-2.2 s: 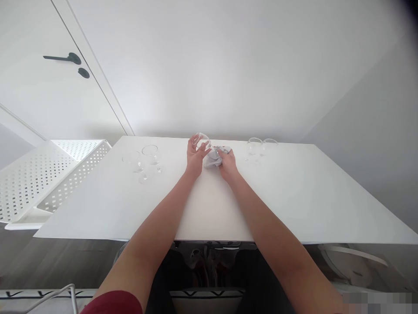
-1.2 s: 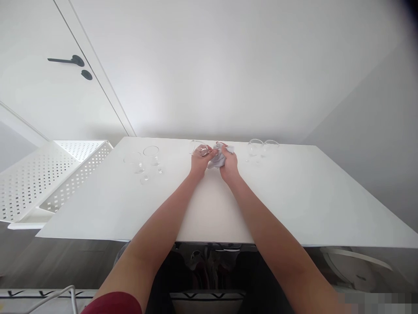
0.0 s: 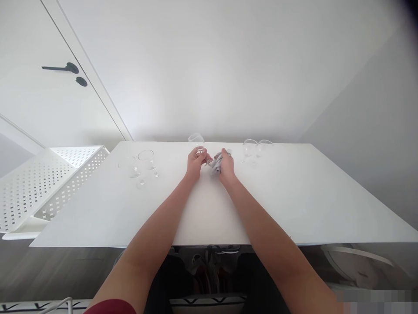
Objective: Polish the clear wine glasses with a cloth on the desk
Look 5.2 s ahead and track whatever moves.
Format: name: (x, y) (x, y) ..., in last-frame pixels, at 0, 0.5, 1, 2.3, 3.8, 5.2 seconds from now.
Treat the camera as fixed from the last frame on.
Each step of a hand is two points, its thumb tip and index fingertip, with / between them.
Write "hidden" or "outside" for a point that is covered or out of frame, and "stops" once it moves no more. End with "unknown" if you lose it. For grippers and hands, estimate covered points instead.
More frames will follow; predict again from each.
light grey cloth: (217, 161) (222, 153) (226, 151) (213, 163) (265, 173) (148, 167)
clear wine glass: (199, 147) (216, 159) (221, 157) (213, 153) (268, 159) (261, 158)
left hand: (208, 149)/(206, 150) (217, 160)/(214, 168) (220, 163)/(221, 171) (212, 163)/(217, 156) (206, 160)/(207, 161) (184, 156)/(185, 161)
right hand: (222, 147)/(219, 154) (213, 148)/(213, 148) (229, 134)/(226, 145) (209, 166)/(210, 167) (259, 172)/(259, 176) (152, 169)/(143, 152)

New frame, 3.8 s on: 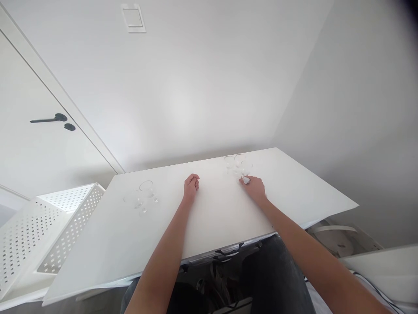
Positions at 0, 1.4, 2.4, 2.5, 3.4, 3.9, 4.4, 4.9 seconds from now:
light grey cloth: (246, 180) (150, 197) (203, 186) (202, 182) (197, 174) (196, 175) (194, 182) (200, 185)
clear wine glass: (149, 191) (149, 192) (186, 177) (184, 177) (185, 181) (182, 181) (177, 182) (174, 181)
left hand: (197, 179)/(198, 180) (178, 179)/(180, 184) (180, 172)/(183, 171) (177, 172)/(180, 172) (184, 172)/(186, 171) (180, 172)/(183, 170) (174, 173)/(177, 173) (171, 172)/(173, 169)
right hand: (241, 180)/(242, 183) (154, 198)/(144, 184) (201, 173)/(199, 173) (205, 174)/(203, 170) (203, 174)/(202, 169) (204, 171)/(203, 176) (203, 174)/(201, 177) (202, 180)/(205, 182)

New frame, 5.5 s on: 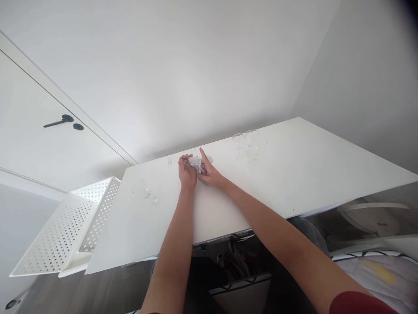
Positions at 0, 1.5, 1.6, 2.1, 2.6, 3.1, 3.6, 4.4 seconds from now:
light grey cloth: (197, 163) (201, 169) (201, 169) (200, 170) (202, 171) (211, 163) (216, 158) (213, 161)
clear wine glass: (187, 162) (192, 167) (192, 167) (192, 168) (193, 168) (203, 162) (212, 162) (205, 158)
left hand: (182, 157)/(188, 159) (173, 161)/(181, 171) (174, 161)/(182, 172) (176, 160)/(181, 173) (180, 158)/(184, 171) (201, 159)/(198, 158) (210, 168)/(212, 167) (202, 163)/(201, 161)
right hand: (197, 177)/(197, 152) (208, 175)/(199, 153) (207, 176)/(198, 155) (207, 176)/(197, 159) (208, 176)/(198, 161) (210, 158)/(210, 152) (219, 155)/(219, 150) (214, 154)/(212, 149)

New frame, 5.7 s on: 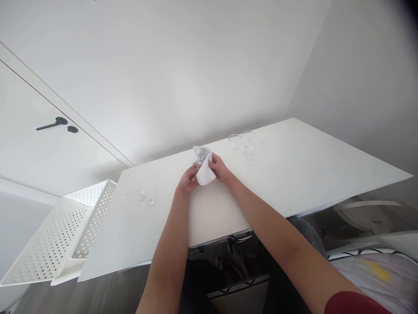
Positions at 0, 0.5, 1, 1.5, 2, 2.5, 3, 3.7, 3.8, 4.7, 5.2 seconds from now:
light grey cloth: (204, 167) (203, 164) (206, 159) (208, 161) (210, 159) (210, 157) (213, 162) (206, 161) (207, 160) (201, 181) (197, 174)
clear wine glass: (200, 160) (201, 160) (203, 161) (205, 163) (208, 161) (208, 162) (207, 162) (205, 161) (203, 160) (193, 169) (191, 168)
left hand: (201, 169)/(201, 169) (204, 165)/(202, 163) (208, 166)/(203, 159) (211, 166)/(207, 166) (209, 169)/(210, 167) (206, 174)/(206, 176) (208, 173)/(206, 176) (208, 172)/(205, 167) (203, 168)/(199, 162) (188, 160)/(192, 162) (189, 159)/(190, 159)
right hand: (206, 162)/(202, 157) (204, 159)/(203, 158) (206, 156)/(206, 154) (209, 154)/(210, 151) (208, 155)/(214, 150) (211, 157)/(208, 156) (216, 150)/(216, 154) (202, 159)/(210, 150) (205, 156)/(209, 152) (192, 182)/(193, 180) (198, 176)/(197, 170)

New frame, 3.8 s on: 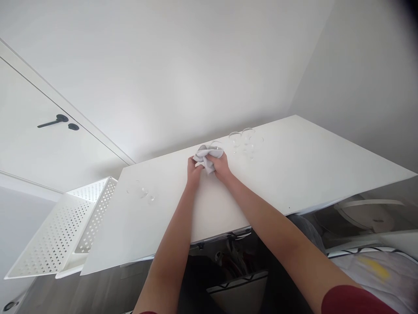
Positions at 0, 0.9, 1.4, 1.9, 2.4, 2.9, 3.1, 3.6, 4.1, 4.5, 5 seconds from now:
light grey cloth: (207, 157) (201, 178) (197, 172) (201, 181) (198, 180) (205, 165) (208, 161) (194, 178) (198, 167) (206, 157) (205, 169)
clear wine glass: (203, 157) (193, 166) (191, 165) (192, 167) (190, 168) (186, 168) (186, 167) (185, 167) (181, 165) (189, 162) (189, 164)
left hand: (203, 166)/(199, 159) (188, 157)/(192, 159) (188, 157)/(190, 156) (193, 163)/(191, 160) (192, 163)/(188, 160) (181, 161)/(180, 159) (180, 160)/(178, 159) (183, 160)/(182, 159) (171, 158)/(173, 161) (186, 155)/(187, 157) (189, 162)/(185, 159)
right hand: (205, 153)/(210, 149) (192, 179)/(193, 178) (198, 174)/(197, 168) (195, 180)/(196, 179) (195, 179)/(194, 176) (206, 156)/(205, 160) (209, 153)/(209, 152) (190, 174)/(193, 174) (205, 151)/(199, 157) (203, 157)/(203, 157) (203, 155)/(204, 163)

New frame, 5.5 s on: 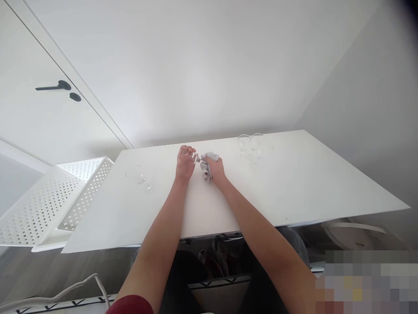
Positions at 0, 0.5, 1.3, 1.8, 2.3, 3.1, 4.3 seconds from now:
light grey cloth: (208, 166) (208, 171) (209, 167) (200, 176) (200, 170) (197, 163) (212, 149)
clear wine glass: (193, 157) (193, 159) (191, 160) (193, 162) (191, 160) (188, 159) (203, 157)
left hand: (190, 152)/(187, 150) (193, 156)/(187, 153) (186, 153)/(185, 152) (193, 153)/(195, 154) (188, 150)/(192, 151) (189, 151)/(189, 153) (198, 148)/(201, 154)
right hand: (206, 156)/(208, 159) (201, 161)/(205, 164) (210, 149)/(208, 157) (194, 160)/(197, 167) (196, 160)/(196, 166) (194, 166)/(200, 168) (215, 159)/(208, 145)

